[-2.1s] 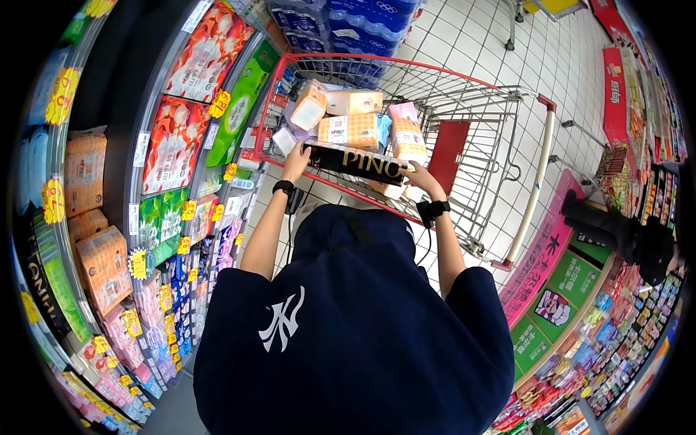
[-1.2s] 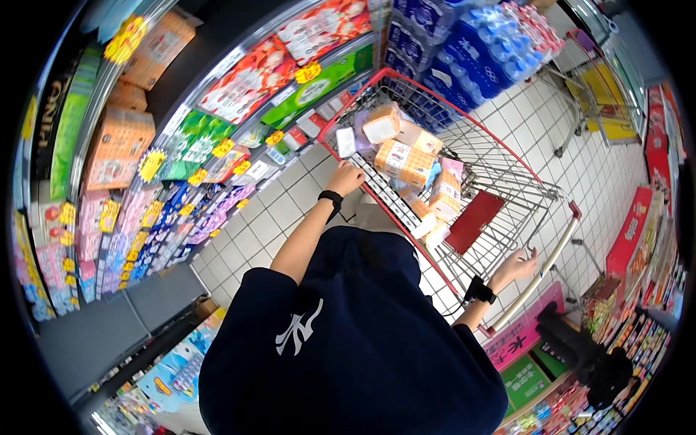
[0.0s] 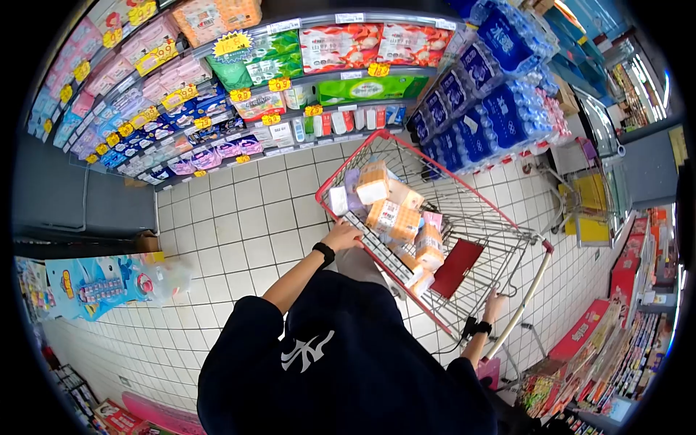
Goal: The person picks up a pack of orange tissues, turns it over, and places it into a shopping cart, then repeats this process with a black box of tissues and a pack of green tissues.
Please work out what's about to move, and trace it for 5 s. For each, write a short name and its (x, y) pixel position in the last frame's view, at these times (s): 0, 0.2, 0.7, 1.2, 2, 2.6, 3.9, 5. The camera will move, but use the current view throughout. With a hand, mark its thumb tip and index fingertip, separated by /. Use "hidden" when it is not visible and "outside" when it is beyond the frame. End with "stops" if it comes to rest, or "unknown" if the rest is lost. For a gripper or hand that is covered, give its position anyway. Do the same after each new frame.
red-trimmed wire shopping cart: (433, 241) (429, 237) (416, 225) (402, 204) (348, 169) (305, 159) (280, 227) (210, 245)
left hand: (363, 244)/(357, 239) (358, 244)/(352, 237) (342, 239)/(339, 234) (337, 238)/(330, 235) (280, 210)/(274, 207) (262, 211)/(256, 199) (308, 349)/(298, 345) (220, 351)/(202, 343)
right hand: (496, 285)/(500, 290) (491, 283)/(494, 288) (488, 265)/(490, 271) (484, 216)/(492, 219) (436, 178)/(441, 173) (394, 201)/(405, 203) (405, 224)/(402, 214) (357, 248)/(361, 237)

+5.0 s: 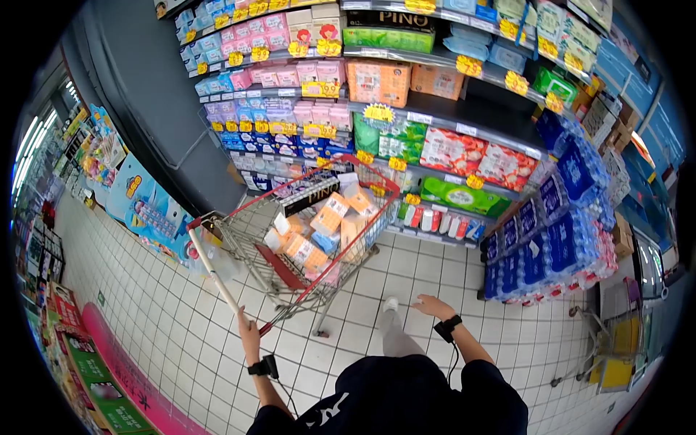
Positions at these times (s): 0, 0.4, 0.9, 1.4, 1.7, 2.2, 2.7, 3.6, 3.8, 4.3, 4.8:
red-trimmed wire shopping cart: (302, 241) (304, 221) (299, 213) (285, 215) (277, 215) (264, 206) (250, 218) (244, 239) (244, 239) (258, 190) (258, 190)
left hand: (252, 320)/(242, 304) (227, 302)/(219, 284) (212, 287)/(209, 279) (201, 276)/(198, 266) (197, 273)/(193, 266) (184, 271)/(182, 270) (172, 286)/(171, 281) (169, 291)/(166, 290) (178, 287)/(173, 290) (251, 133)/(248, 128) (321, 56)/(320, 51)
right hand: (413, 302)/(418, 297) (410, 227)/(414, 223) (386, 197)/(390, 199) (383, 207)/(386, 206) (377, 205)/(380, 204) (355, 193)/(358, 193) (339, 200)/(340, 201) (347, 177)/(349, 179) (357, 152)/(360, 153) (383, 77)/(384, 75) (425, 48)/(430, 42)

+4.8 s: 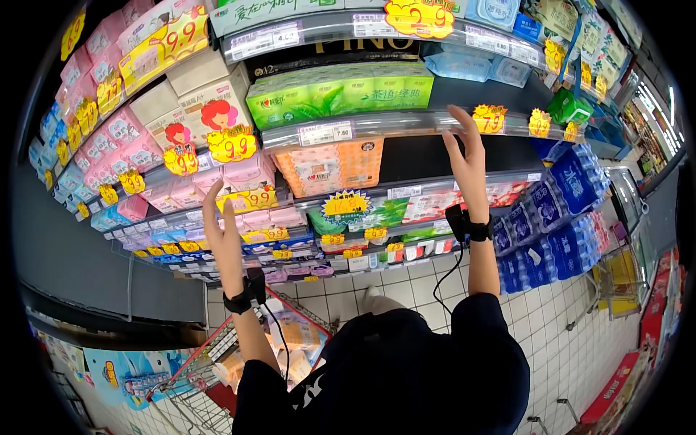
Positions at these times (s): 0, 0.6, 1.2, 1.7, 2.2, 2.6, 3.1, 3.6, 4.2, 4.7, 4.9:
long green tissue pack: (341, 97) (343, 95) (345, 92) (354, 87) (364, 99) (356, 122) (314, 181) (241, 255) (201, 349) (233, 376) (247, 381)
left hand: (228, 198)/(221, 181) (266, 126)/(250, 108) (272, 112)/(254, 104) (277, 109)/(260, 100) (284, 135)/(244, 120) (277, 169)/(230, 152) (236, 238)/(205, 222) (202, 310)/(168, 291) (193, 378)/(158, 369) (232, 396)/(213, 391) (243, 398)/(231, 395)
right hand: (447, 129)/(452, 109) (420, 87)/(432, 68) (417, 92)/(427, 85) (422, 94)/(442, 76) (445, 106)/(473, 81) (439, 125)/(463, 99) (434, 148)/(429, 129) (352, 170)/(344, 149) (254, 273)/(254, 260) (260, 322)/(263, 314) (271, 337)/(275, 330)

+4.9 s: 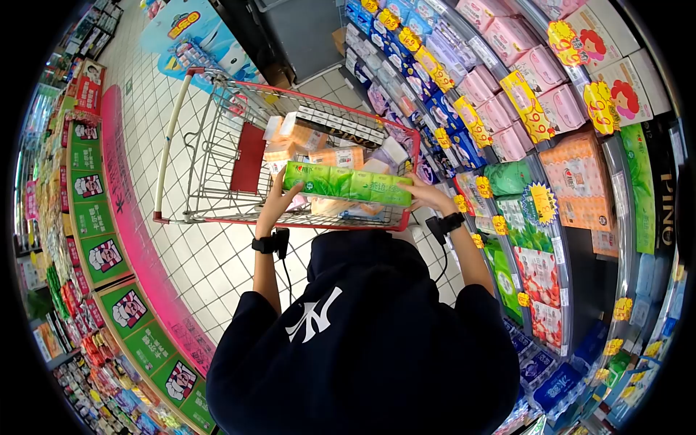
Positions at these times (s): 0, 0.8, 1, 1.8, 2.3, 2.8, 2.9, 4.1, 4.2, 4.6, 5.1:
red-trimmed wire shopping cart: (291, 156) (291, 156) (291, 156) (292, 160) (299, 167) (306, 167) (311, 166) (385, 175) stops
long green tissue pack: (348, 184) (312, 202) (311, 206) (305, 210) stops
left hand: (302, 182)/(290, 162) (266, 193)/(262, 188) (270, 195)/(270, 190) (282, 201)/(279, 197) (316, 206)/(316, 202) (364, 170)/(366, 165) (366, 162)/(368, 157) (575, 161)/(577, 156) (587, 161)/(588, 155) (633, 175)/(638, 164) (649, 163)/(653, 139)
right hand: (400, 180)/(400, 178) (341, 207)/(343, 201) (320, 216)/(321, 206) (385, 211)/(386, 208) (387, 220)/(388, 217) (401, 224)/(401, 220) (411, 224)/(412, 219) (597, 270)/(601, 261) (615, 274)/(620, 264) (645, 290)/(652, 286) (658, 260)/(662, 251)

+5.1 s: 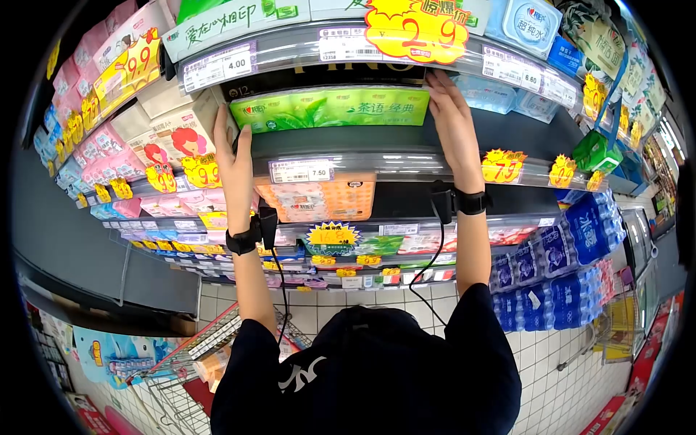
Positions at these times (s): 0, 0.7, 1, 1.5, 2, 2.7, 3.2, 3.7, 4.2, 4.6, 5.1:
black PINO tissue pack: (328, 77) (326, 80) (329, 78) (331, 85) (332, 111) (331, 168) (312, 196) (278, 215) (223, 245) (196, 271) (175, 307)
left hand: (244, 123)/(224, 103) (250, 106)/(224, 97) (253, 104)/(227, 96) (247, 110)/(227, 94) (273, 120)/(241, 103) (243, 159)/(229, 134) (197, 219)/(203, 181) (178, 260)/(169, 206) (139, 311)/(136, 250) (134, 324)/(119, 282) (121, 361)/(113, 308)
right hand: (430, 89)/(429, 71) (410, 99)/(423, 71) (411, 99)/(427, 72) (400, 104)/(435, 79) (380, 143)/(414, 102) (419, 224)/(465, 177) (433, 221)/(473, 179) (430, 214)/(457, 170) (358, 235)/(408, 182) (328, 256)/(368, 203) (297, 294)/(336, 244)

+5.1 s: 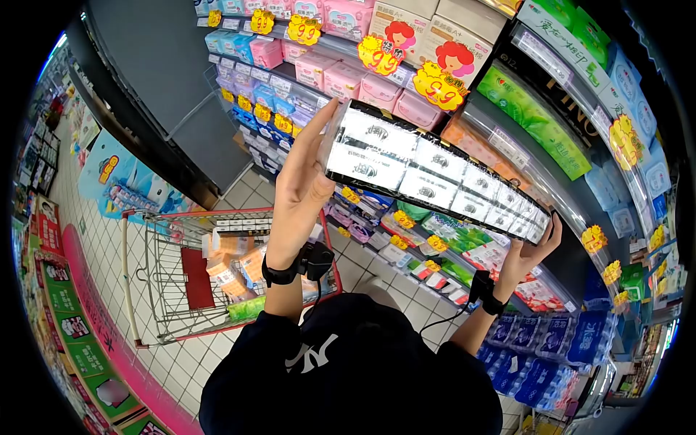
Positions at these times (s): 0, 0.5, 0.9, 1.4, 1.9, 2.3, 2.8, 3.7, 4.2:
black PINO tissue pack: (437, 171) (381, 187) (331, 203) (269, 223) (218, 240) (211, 251) (231, 270) (251, 297) (236, 297)
left hand: (331, 177)/(327, 112) (256, 213)/(255, 147) (212, 231)/(206, 175) (167, 263)/(158, 215) (138, 285)/(136, 249) (147, 281)/(150, 263) (189, 291)/(197, 291) (220, 298)/(231, 306) (228, 300)/(230, 301)
right hand: (518, 228)/(556, 213) (492, 242)/(527, 217) (459, 249)/(482, 222) (411, 242)/(433, 213) (343, 222)/(357, 192) (283, 231)/(287, 200) (263, 252)/(266, 234) (275, 292)/(275, 275) (297, 298)/(296, 291)

